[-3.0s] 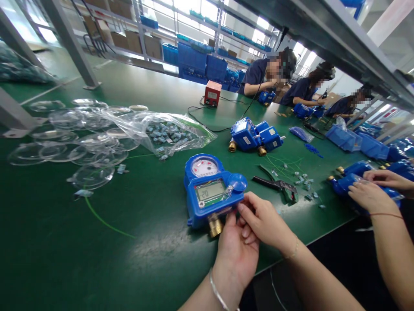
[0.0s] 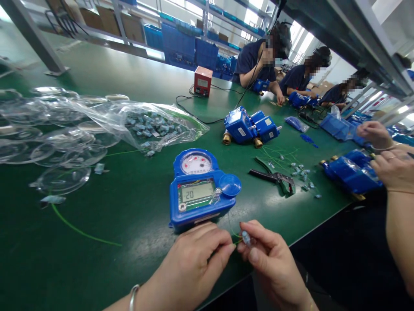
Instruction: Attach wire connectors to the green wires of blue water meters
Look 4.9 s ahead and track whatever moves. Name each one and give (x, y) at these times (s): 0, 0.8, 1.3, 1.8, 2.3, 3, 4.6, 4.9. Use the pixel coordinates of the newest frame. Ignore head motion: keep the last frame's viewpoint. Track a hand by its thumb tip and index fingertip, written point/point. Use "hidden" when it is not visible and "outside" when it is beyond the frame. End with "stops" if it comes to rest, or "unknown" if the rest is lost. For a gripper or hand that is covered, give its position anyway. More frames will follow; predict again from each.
pale blue connector with green wire: (246, 238) (233, 243) (236, 241) (238, 249) (237, 254) (235, 252) hidden (234, 252)
left hand: (230, 246)/(231, 257) (233, 243)/(238, 244) (236, 245)/(238, 242) (230, 254)/(242, 253) (232, 258)/(239, 265) (228, 256)/(237, 262) (238, 240)/(238, 266) unknown
right hand: (250, 257)/(245, 229) (235, 254)/(235, 246) (241, 252)/(238, 241) (245, 252)/(244, 264) (243, 262)/(235, 272) (242, 257)/(233, 262) (241, 249)/(243, 271) (241, 262)/(234, 266)

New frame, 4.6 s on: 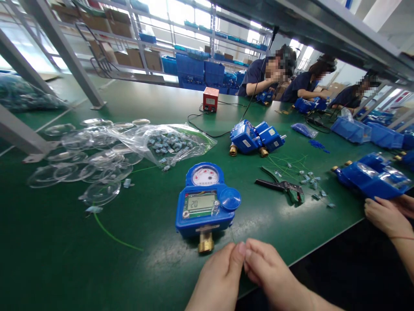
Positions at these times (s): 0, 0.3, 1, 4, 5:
blue water meter with LCD: (206, 201) (206, 201) (206, 201) (215, 206) (217, 194)
pale blue connector with green wire: hidden (240, 258) hidden hidden (246, 210)
pale blue connector with green wire: (95, 210) (95, 210) (95, 210) (95, 210) (194, 259)
right hand: (245, 255)/(248, 275) (246, 266)/(240, 270) (232, 256)/(235, 272) (245, 204)/(244, 183) (247, 265)/(237, 261)

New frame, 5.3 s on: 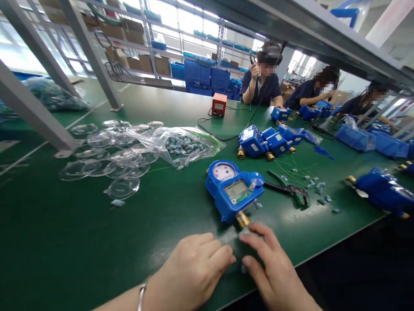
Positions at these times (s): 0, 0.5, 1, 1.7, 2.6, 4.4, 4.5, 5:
pale blue connector with green wire: (244, 269) (227, 241) (272, 234) (257, 210) (255, 210) (277, 218) (274, 213) (266, 216)
left hand: (229, 263)/(223, 273) (225, 266)/(228, 256) (232, 209)/(236, 180) (234, 207)/(239, 182) (234, 206)/(238, 182) (249, 231)/(251, 236) (252, 224)/(253, 233) (254, 228)/(255, 237)
right hand: (253, 257)/(245, 241) (248, 257)/(244, 260) (277, 228)/(276, 228) (269, 212)/(269, 218) (267, 213)/(267, 219) unknown

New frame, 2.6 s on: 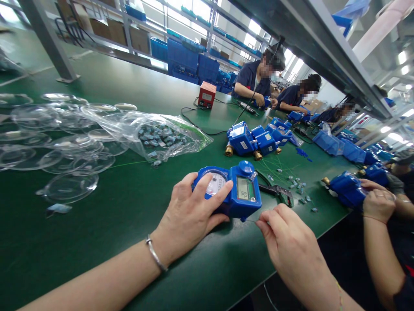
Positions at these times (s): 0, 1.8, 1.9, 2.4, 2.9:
pale blue connector with green wire: (251, 221) (279, 232) (272, 224) (264, 229) (264, 231)
left hand: (223, 213)/(230, 185) (243, 246)/(244, 252) (245, 236)/(245, 246) (246, 240)/(248, 251) (246, 242)/(246, 254)

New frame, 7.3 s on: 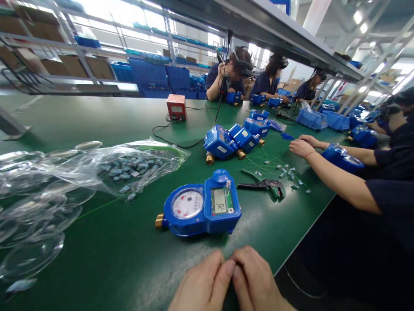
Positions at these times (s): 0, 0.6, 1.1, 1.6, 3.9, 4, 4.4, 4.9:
pale blue connector with green wire: hidden (231, 276) (230, 271) (229, 266) hidden hidden (231, 245) (232, 243)
left hand: (228, 263)/(229, 280) (232, 257)/(228, 290) (228, 253)/(229, 276) (228, 252)/(229, 276) unknown
right hand: (239, 271)/(232, 275) (238, 279)/(231, 280) (234, 275)/(228, 282) (233, 274)/(227, 277) (236, 251)/(232, 253) (234, 253)/(231, 261) (234, 253)/(228, 252) (233, 243)/(231, 259)

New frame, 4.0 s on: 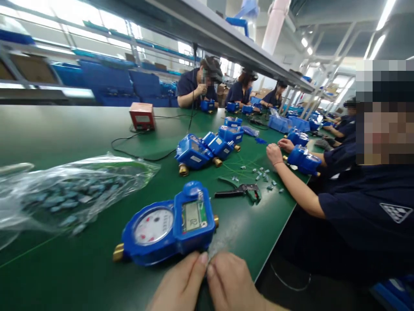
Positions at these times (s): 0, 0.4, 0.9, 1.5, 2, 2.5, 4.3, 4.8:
blue water meter with LCD: (171, 227) (173, 226) (173, 227) (174, 224) (173, 224) (174, 225) (185, 215) (176, 236)
pale blue connector with green wire: hidden (206, 267) (207, 265) (202, 266) (203, 269) hidden (206, 239) (199, 286)
left hand: (205, 259)/(210, 272) (203, 256)/(207, 277) (205, 252)/(208, 273) (200, 261)/(204, 272) (201, 256)/(201, 272) (207, 251)/(206, 273) (183, 212)/(178, 193) (160, 261)/(134, 227)
right hand: (209, 277)/(206, 287) (209, 276)/(203, 276) (208, 265)/(207, 284) (205, 266)/(207, 287) (205, 278)/(204, 279) (210, 272)/(203, 278) (284, 153)/(289, 167) (286, 159)/(292, 172)

